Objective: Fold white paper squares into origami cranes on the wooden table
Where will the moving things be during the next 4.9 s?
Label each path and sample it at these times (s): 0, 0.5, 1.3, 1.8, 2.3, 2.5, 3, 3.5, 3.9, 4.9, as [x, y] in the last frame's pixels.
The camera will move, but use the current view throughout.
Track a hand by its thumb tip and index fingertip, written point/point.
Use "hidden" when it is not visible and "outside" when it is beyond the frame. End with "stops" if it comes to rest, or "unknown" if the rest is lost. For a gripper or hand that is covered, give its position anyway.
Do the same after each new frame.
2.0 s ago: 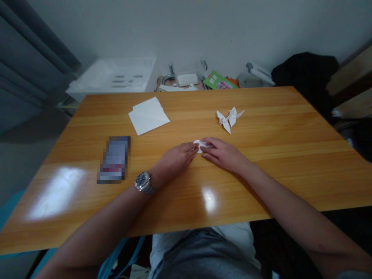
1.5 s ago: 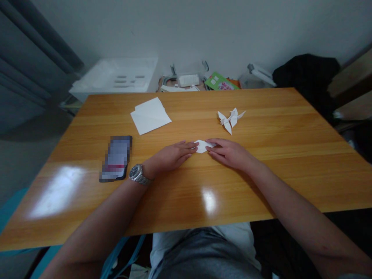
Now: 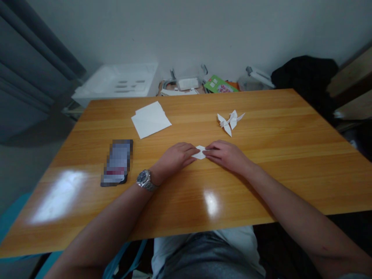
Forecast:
left hand: [196, 159]/[200, 153] [197, 158]/[199, 154] [197, 157]/[199, 155] [199, 154]/[197, 153] [196, 150]/[196, 148] [197, 151]/[198, 146] [199, 159]/[203, 153] [201, 159]/[201, 153] [201, 157]/[200, 155] [199, 151]/[200, 151]
right hand: [207, 156]/[203, 155] [208, 157]/[203, 155] [208, 156]/[205, 155] [207, 153]/[205, 153] [209, 148]/[206, 150] [210, 146]/[207, 147] [209, 150]/[204, 148] [206, 155]/[202, 153] [206, 155]/[203, 156] [206, 152]/[205, 153]

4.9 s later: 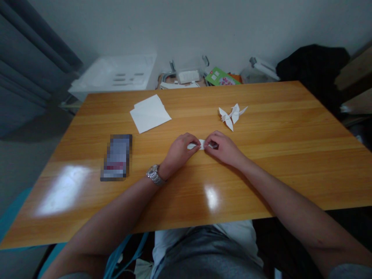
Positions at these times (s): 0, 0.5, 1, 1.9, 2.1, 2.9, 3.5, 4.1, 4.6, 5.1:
left hand: [199, 146]/[200, 146] [200, 149]/[200, 149] [197, 152]/[199, 145] [192, 157]/[197, 145] [192, 156]/[194, 150] [200, 158]/[201, 144] [197, 154]/[199, 143] stops
right hand: [206, 147]/[206, 148] [206, 147]/[204, 147] [206, 151]/[200, 147] [213, 150]/[204, 146] [214, 150]/[205, 146] [209, 152]/[202, 143] [207, 158]/[199, 148] [208, 151]/[201, 147] stops

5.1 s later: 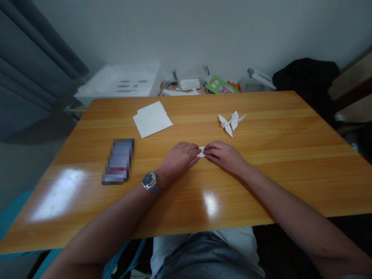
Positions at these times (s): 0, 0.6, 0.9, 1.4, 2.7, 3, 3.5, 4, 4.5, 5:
left hand: [200, 158]/[201, 152] [200, 156]/[200, 156] [200, 153]/[199, 154] [198, 151]/[198, 152] [201, 159]/[202, 151] [202, 161]/[203, 150] [200, 164]/[205, 155] [198, 164]/[204, 156] [199, 168]/[206, 159] [199, 168]/[205, 159]
right hand: [206, 156]/[203, 156] [205, 156]/[203, 156] [205, 154]/[204, 154] [205, 151]/[204, 153] [208, 155]/[204, 151] [209, 156]/[203, 148] [210, 156]/[203, 145] [214, 148]/[207, 140] [210, 155]/[200, 146] [212, 150]/[205, 141]

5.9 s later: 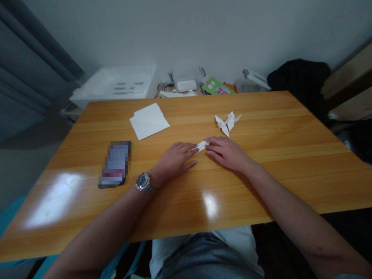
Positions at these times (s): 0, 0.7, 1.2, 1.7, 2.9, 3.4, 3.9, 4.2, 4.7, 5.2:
partly folded white origami paper: [201, 146] [200, 148] [199, 152] [199, 153] [199, 155] [199, 154] [199, 155] [199, 152] stops
left hand: [197, 162]/[199, 151] [198, 161]/[200, 150] [195, 156]/[196, 155] [196, 156]/[197, 154] [196, 153]/[198, 154] [196, 153]/[196, 154] [198, 155]/[197, 155] [195, 152]/[195, 150] stops
right hand: [208, 153]/[203, 150] [205, 155]/[200, 152] [204, 157]/[200, 156] [202, 155]/[199, 153] [201, 153]/[201, 153] [202, 153]/[203, 153] [200, 154]/[200, 155] [204, 151]/[203, 152] [202, 152]/[201, 151] [205, 150]/[204, 150]

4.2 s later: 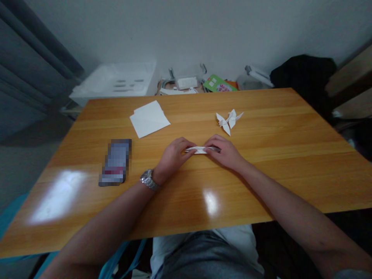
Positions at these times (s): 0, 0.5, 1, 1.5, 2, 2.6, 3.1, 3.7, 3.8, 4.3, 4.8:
partly folded white origami paper: [200, 150] [199, 150] [200, 149] [202, 147] [201, 148] [207, 143] [202, 150] stops
left hand: [196, 150]/[196, 149] [197, 150]/[197, 149] [195, 148]/[194, 147] [194, 147]/[192, 148] [194, 148]/[193, 147] [186, 140]/[184, 143] [198, 152]/[197, 149] stops
right hand: [204, 149]/[204, 150] [203, 151]/[202, 150] [206, 148]/[205, 148] [207, 146]/[206, 146] [207, 147]/[206, 146] [211, 143]/[210, 143] [206, 149]/[205, 149] [206, 150]/[205, 149] [206, 149]/[205, 149] [204, 151]/[204, 149] [206, 148]/[208, 149]

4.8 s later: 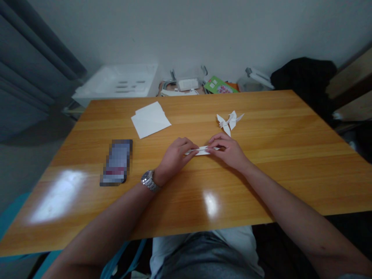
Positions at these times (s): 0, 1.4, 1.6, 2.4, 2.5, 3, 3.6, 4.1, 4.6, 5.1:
left hand: [197, 151]/[198, 150] [197, 154]/[197, 153] [197, 153]/[197, 152] [198, 154]/[197, 153] [198, 154]/[198, 154] [202, 163]/[204, 154] [202, 164]/[206, 153] [199, 159]/[203, 151] [202, 163]/[206, 154] [202, 162]/[206, 152]
right hand: [207, 149]/[209, 150] [203, 154]/[202, 152] [203, 152]/[202, 153] [204, 154]/[203, 154] [204, 154]/[204, 156] [206, 156]/[200, 150] [208, 155]/[201, 145] [208, 156]/[201, 145] [208, 151]/[201, 140] [207, 146]/[203, 135]

